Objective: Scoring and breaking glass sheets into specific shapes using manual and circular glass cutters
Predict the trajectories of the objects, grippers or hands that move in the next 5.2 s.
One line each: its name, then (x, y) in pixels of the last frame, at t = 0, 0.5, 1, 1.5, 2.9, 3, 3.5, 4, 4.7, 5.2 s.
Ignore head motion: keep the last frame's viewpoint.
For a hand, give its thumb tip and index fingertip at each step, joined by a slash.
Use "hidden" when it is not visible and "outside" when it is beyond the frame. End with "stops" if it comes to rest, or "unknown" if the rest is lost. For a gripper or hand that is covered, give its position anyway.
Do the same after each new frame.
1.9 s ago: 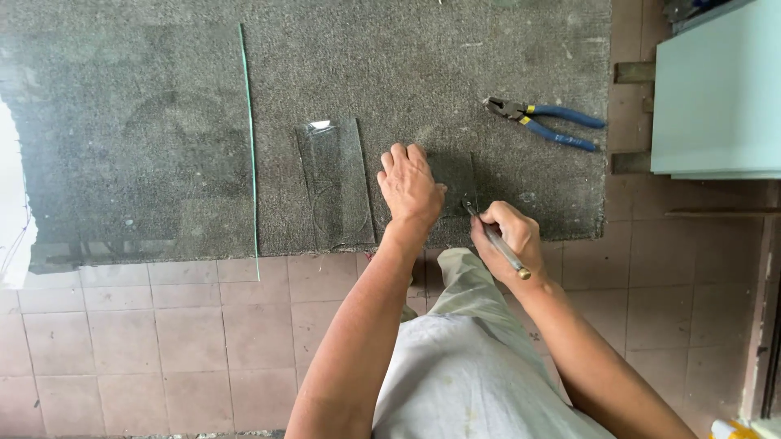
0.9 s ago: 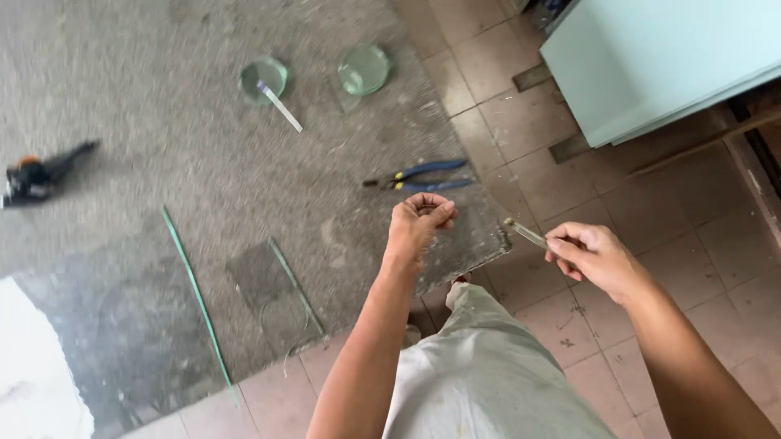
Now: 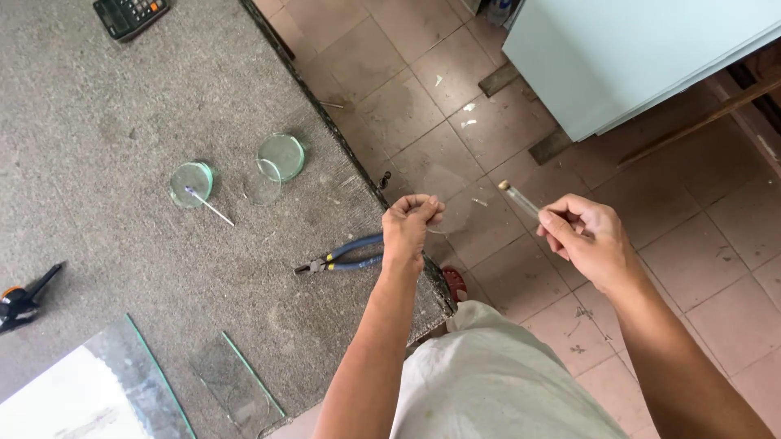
pen-style glass cutter with brass end: (535, 213) (520, 197) (477, 189) (299, 238) (294, 232) stops
blue-handled pliers: (342, 257) (342, 257) (342, 257) (342, 257) (392, 414) (393, 412) (399, 407) (440, 403) (447, 390) (356, 324)
small clear glass piece trimmed to a disc: (444, 202) (442, 190) (414, 201) (302, 344) (339, 365) (341, 363) (340, 365) (336, 362) (339, 366) (249, 216)
left hand: (437, 197)/(433, 199) (433, 194)/(430, 197) (400, 205)/(404, 206) (305, 353)/(298, 350) (344, 354)/(326, 345) (344, 355)/(326, 345) (344, 356)/(324, 345) (306, 350)/(299, 355) (353, 387)/(332, 344) (281, 231)/(229, 209)
right hand: (539, 216)/(534, 224) (522, 211)/(524, 206) (482, 198)/(483, 194) (317, 254)/(304, 243) (397, 438)/(393, 434) (399, 435)/(396, 433) (404, 418)/(407, 424) (438, 431)/(446, 430) (450, 415)/(442, 411) (367, 336)/(368, 325)

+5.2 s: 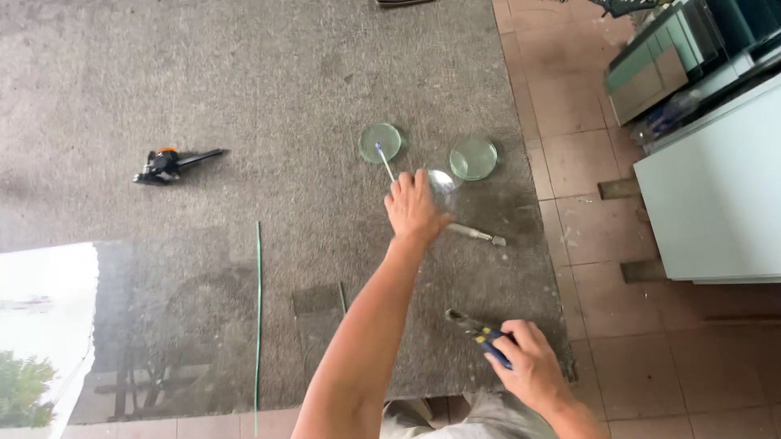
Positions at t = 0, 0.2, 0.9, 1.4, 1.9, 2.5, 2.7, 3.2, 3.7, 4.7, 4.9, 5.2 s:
pen-style glass cutter with brass end: (465, 230) (465, 230) (465, 230) (452, 218) (323, 268) (322, 337) (337, 358) (341, 367) (344, 375) (352, 382) (316, 391) (306, 391)
blue-handled pliers: (489, 339) (482, 327) (471, 294) (471, 307) stops
small clear glass piece trimmed to a disc: (434, 191) (446, 163) (349, 171) (340, 180) stops
clear glass strip trimmed to a disc: (318, 320) (318, 320) (318, 320) (318, 320) (318, 320) (334, 364) (336, 365) (338, 359) (339, 359) (333, 368) (337, 385) (332, 396)
left hand: (452, 219)/(421, 177) (458, 192)/(431, 148) (375, 164)/(324, 151) (364, 248)/(344, 243) (336, 426)/(334, 432) (325, 402)/(332, 408) (326, 398)/(332, 402) (330, 392)/(336, 396) (331, 391)/(338, 395) (329, 399)/(335, 401) (331, 410)/(337, 411) (326, 410)/(333, 409)
right hand: (489, 355)/(499, 345) (476, 343)/(488, 330) (475, 310)/(484, 303) (461, 229)/(464, 214) (339, 282)/(336, 271) (316, 351)/(327, 359) (324, 370)/(324, 367) (329, 381)/(328, 383) (331, 386)/(332, 384) (335, 387)/(343, 384) (304, 398)/(310, 396) (297, 400)/(300, 395)

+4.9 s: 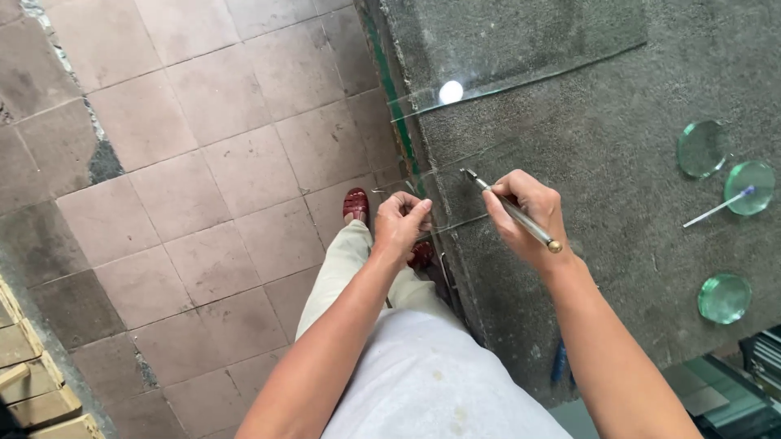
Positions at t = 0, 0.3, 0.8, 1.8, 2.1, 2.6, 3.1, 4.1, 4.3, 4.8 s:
pen-style glass cutter with brass end: (512, 211) (501, 195) (495, 198) (504, 202) (502, 194) (671, 291) (578, 340) (528, 280) stops
clear glass strip trimmed to a disc: (451, 199) (441, 197) (438, 199) (394, 203) (407, 196) (518, 200) (521, 211) stops
square clear glass piece: hidden hidden hidden (495, 190) (506, 167) (596, 176) stops
left hand: (429, 200)/(425, 206) (433, 198)/(429, 202) (432, 197)/(432, 199) (388, 209)/(388, 209) (393, 207)/(395, 202) (514, 207)/(509, 198) (472, 247)/(478, 242) (504, 207)/(524, 170) stops
right hand: (488, 192)/(496, 200) (474, 179)/(484, 183) (469, 180)/(482, 187) (482, 205)/(500, 185) (471, 203)/(508, 188) (664, 262)/(643, 271) (562, 310)/(563, 311) (530, 255)/(531, 261) stops

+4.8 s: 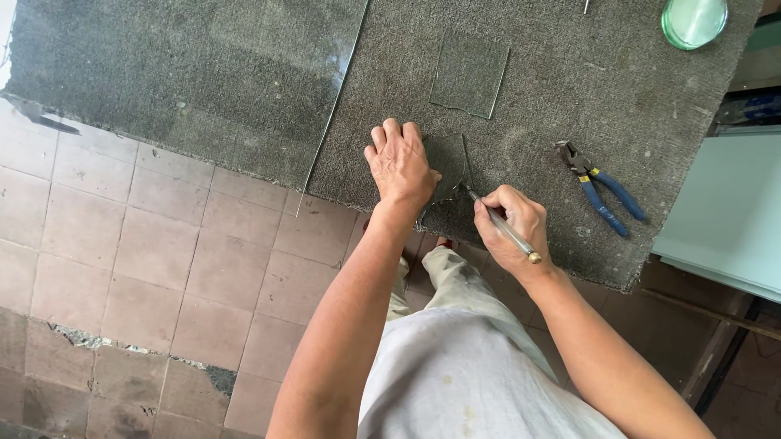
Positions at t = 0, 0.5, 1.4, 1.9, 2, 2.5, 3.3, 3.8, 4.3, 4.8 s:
pen-style glass cutter with brass end: (502, 223) (501, 226) (707, 327) outside outside outside outside (758, 272) (685, 222) (624, 183)
clear glass strip trimmed to a disc: (442, 171) (443, 170) (660, 251) (758, 272) (768, 270) outside outside (695, 196) (553, 52) outside
left hand: (436, 182)/(413, 142) (434, 179)/(415, 142) (651, 242)/(641, 243) (751, 258)/(735, 253) (762, 258)/(745, 253) outside outside (693, 196)/(686, 196) (549, 58)/(548, 50) outside
right hand: (480, 201)/(487, 208) (479, 204)/(487, 211) (711, 332)/(701, 344) outside outside outside outside (762, 279)/(751, 288) (689, 231)/(673, 239) (611, 188)/(611, 196)

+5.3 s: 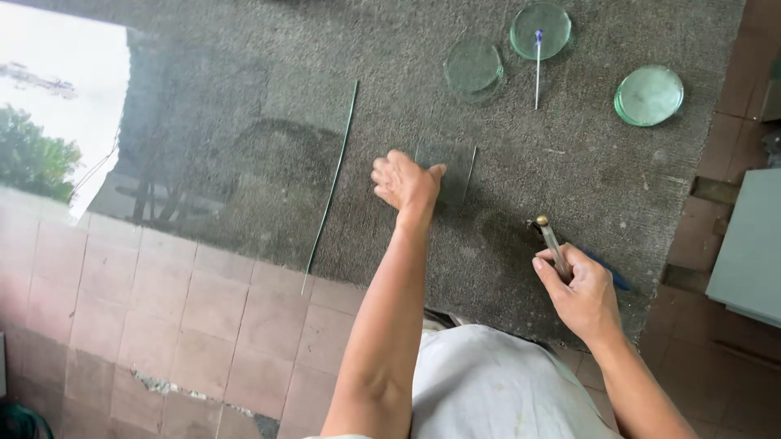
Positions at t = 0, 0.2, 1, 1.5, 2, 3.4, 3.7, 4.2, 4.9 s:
pen-style glass cutter with brass end: (558, 256) (586, 260) (494, 307) (491, 299) (498, 303) (476, 315) (482, 317) (444, 356) (480, 326)
square clear glass piece: (444, 172) (445, 191) (407, 280) (389, 281) (390, 276) (393, 277) (403, 300) (371, 334) (393, 315)
left hand: (440, 172)/(406, 167) (431, 196)/(417, 193) (399, 287)/(398, 295) (378, 295)/(381, 297) (384, 290)/(385, 293) (391, 288)/(390, 295) (393, 311)/(390, 310) (370, 351)/(365, 354) (384, 325)/(384, 321)
right hand: (541, 264)/(539, 264) (562, 271)/(549, 278) (465, 304)/(464, 302) (459, 291)/(458, 291) (467, 294)/(468, 292) (451, 304)/(455, 308) (484, 321)/(490, 316) (444, 356)/(444, 359) (478, 337)/(478, 328)

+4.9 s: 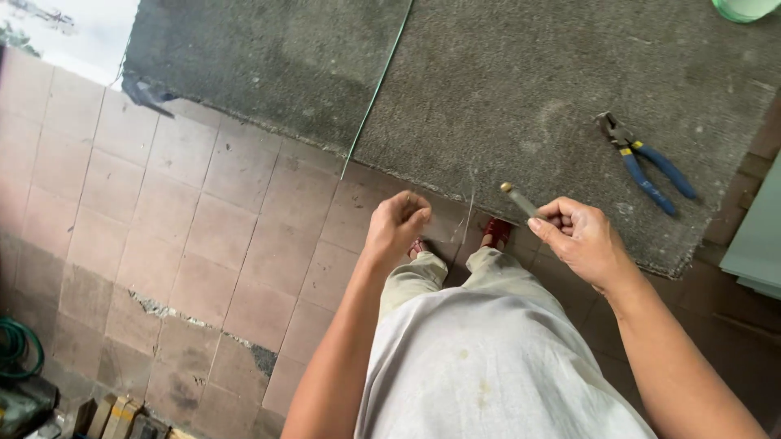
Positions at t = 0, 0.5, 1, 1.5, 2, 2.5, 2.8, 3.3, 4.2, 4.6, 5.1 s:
pen-style glass cutter with brass end: (537, 215) (617, 210) (547, 188) (538, 186) (549, 194) (635, 209) (629, 211) (605, 301) (639, 366) (653, 376) (617, 380)
square clear glass piece: (442, 201) (479, 159) (477, 148) (477, 148) (489, 139) (495, 149) (514, 163) (568, 241) (614, 305) (621, 291) (612, 288)
left hand: (430, 212)/(431, 209) (480, 131)/(490, 118) (404, 184)/(386, 173) (414, 286)/(405, 285) (472, 143)/(454, 122) (490, 152)/(458, 116) (501, 161)/(492, 158) (542, 239)/(540, 232) (585, 293)/(574, 286) (589, 284)/(579, 278) (587, 282)/(574, 277)
right hand: (534, 225)/(533, 220) (599, 196)/(579, 208) (517, 184)/(519, 183) (508, 184)/(515, 183) (520, 183)/(534, 189) (613, 214)/(610, 211) (638, 226)/(624, 213) (614, 309)/(598, 313) (643, 369)/(627, 366) (655, 376)/(644, 367) (630, 378)/(611, 370)

